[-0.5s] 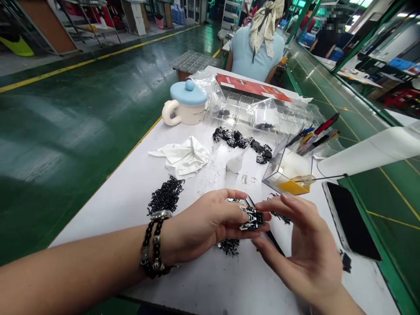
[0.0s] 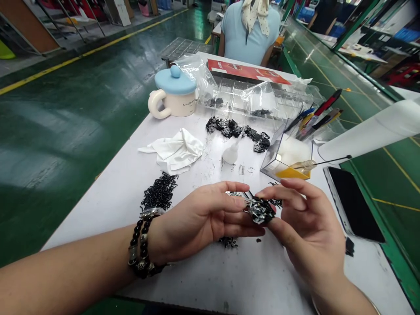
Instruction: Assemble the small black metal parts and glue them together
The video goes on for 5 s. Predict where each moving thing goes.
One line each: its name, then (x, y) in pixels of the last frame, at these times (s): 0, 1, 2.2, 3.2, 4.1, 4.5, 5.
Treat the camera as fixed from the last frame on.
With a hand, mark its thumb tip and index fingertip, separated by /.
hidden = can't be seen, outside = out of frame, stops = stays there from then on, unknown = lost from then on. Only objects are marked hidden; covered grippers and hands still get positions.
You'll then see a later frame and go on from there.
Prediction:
black and silver metal assembly: (261, 211) (260, 218) (258, 221) (263, 231) (265, 245) (269, 242) (269, 239)
left hand: (251, 204)/(252, 189) (260, 210)/(252, 212) (263, 233)/(255, 218) (267, 245)/(263, 228) (267, 265)/(271, 240) (272, 263)/(274, 233) (269, 262)/(274, 230)
right hand: (268, 218)/(285, 182) (268, 211)/(264, 208) (269, 227)/(263, 222) (273, 234)/(266, 229) (277, 244)/(272, 241) (283, 240)/(278, 238) (278, 238)/(275, 239)

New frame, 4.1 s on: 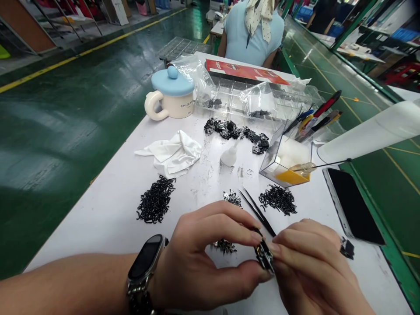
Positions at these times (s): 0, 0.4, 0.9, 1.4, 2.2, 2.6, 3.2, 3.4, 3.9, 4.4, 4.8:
black and silver metal assembly: (264, 255) (268, 252) (268, 249) (265, 237) (266, 242) (270, 253) (269, 242) (266, 238) (268, 241) (264, 235) (261, 236)
left hand: (267, 276)/(271, 252) (272, 275)/(273, 245) (269, 273)/(274, 241) (269, 260)/(266, 230) (264, 263)/(277, 236) (265, 276)/(279, 243) (266, 261)/(272, 233) (263, 254)/(270, 230) (267, 257)/(271, 236) (265, 253)/(267, 234) (253, 249)/(268, 233)
right hand: (277, 254)/(271, 251) (283, 249)/(277, 248) (278, 248)/(274, 249) (272, 234)/(271, 241) (280, 245)/(275, 244) (287, 253)/(278, 252) (277, 241)/(273, 242) (274, 235)/(271, 241) (274, 239)/(270, 242) (275, 247)/(267, 243) (280, 248)/(272, 247)

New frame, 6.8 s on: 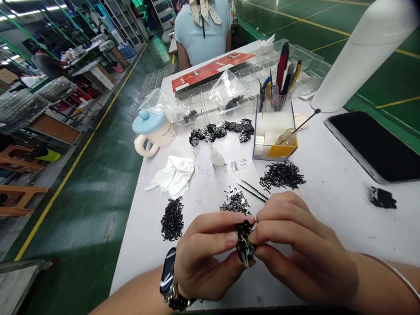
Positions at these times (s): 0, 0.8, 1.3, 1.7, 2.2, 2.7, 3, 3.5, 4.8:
black and silver metal assembly: (245, 242) (246, 245) (244, 243) (246, 245) (245, 243) (249, 249) (248, 248) (249, 229) (242, 224)
left hand: (250, 261)/(248, 243) (250, 265)/(244, 249) (247, 261)/(241, 247) (250, 261)/(246, 250) (251, 260)/(247, 246) (253, 269)/(245, 255) (252, 266)/(250, 251) (243, 241)/(239, 223) (240, 235)/(230, 215)
right hand: (263, 243)/(255, 243) (268, 245)/(255, 242) (265, 241)/(253, 245) (266, 245)/(258, 248) (266, 244)/(259, 248) (266, 248)/(259, 253) (271, 251)/(260, 254) (278, 231)/(255, 231) (261, 225)/(244, 200)

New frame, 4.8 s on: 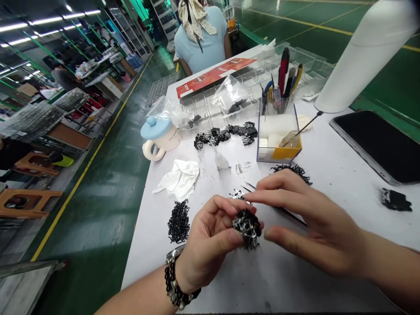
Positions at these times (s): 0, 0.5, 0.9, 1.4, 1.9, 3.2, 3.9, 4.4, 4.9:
black and silver metal assembly: (247, 226) (244, 217) (245, 219) (246, 218) (247, 219) (243, 213) (244, 222) (249, 236) (248, 237)
left hand: (245, 236)/(236, 217) (247, 232)/(239, 218) (246, 234)/(239, 220) (248, 234)/(241, 219) (250, 237)/(242, 219) (244, 227)/(237, 212) (246, 237)/(240, 222) (255, 251)/(248, 235) (254, 254)/(248, 239)
right hand: (266, 227)/(249, 201) (263, 219)/(257, 222) (262, 224)/(256, 224) (262, 226)/(252, 217) (266, 226)/(254, 220) (265, 230)/(249, 222) (261, 226)/(257, 228) (272, 240)/(261, 235) (276, 241)/(259, 237)

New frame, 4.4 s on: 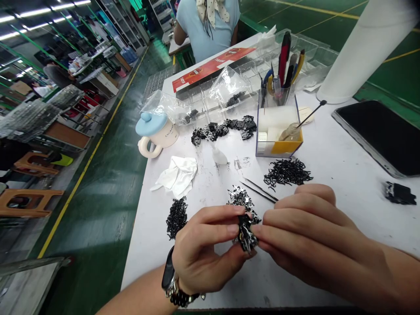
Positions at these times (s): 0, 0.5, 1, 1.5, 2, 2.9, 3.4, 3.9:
black and silver metal assembly: (246, 234) (245, 236) (246, 241) (246, 242) (244, 235) (239, 211) (239, 207) (239, 204)
thin black glue applicator rod: (304, 121) (304, 121) (304, 121) (304, 121) (304, 121) (304, 121) (305, 121) (300, 170)
left hand: (253, 249)/(245, 234) (252, 252)/(245, 239) (248, 258)/(243, 238) (247, 258)/(244, 243) (245, 254)/(242, 241) (240, 223)/(233, 212) (240, 211)/(233, 205) (242, 210)/(233, 206)
right hand: (271, 238)/(259, 233) (274, 239)/(257, 236) (275, 246)/(254, 241) (267, 243)/(258, 244) (271, 248)/(256, 241) (300, 181)/(282, 157) (308, 110)/(310, 91) (315, 168)/(321, 125)

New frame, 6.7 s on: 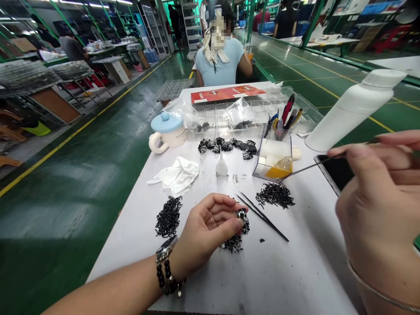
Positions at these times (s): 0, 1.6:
black and silver metal assembly: (242, 219) (247, 232)
thin black glue applicator rod: (322, 163) (314, 152)
left hand: (241, 221)/(236, 208) (252, 239)/(244, 215)
right hand: (344, 151)/(379, 139) (328, 150)/(338, 144)

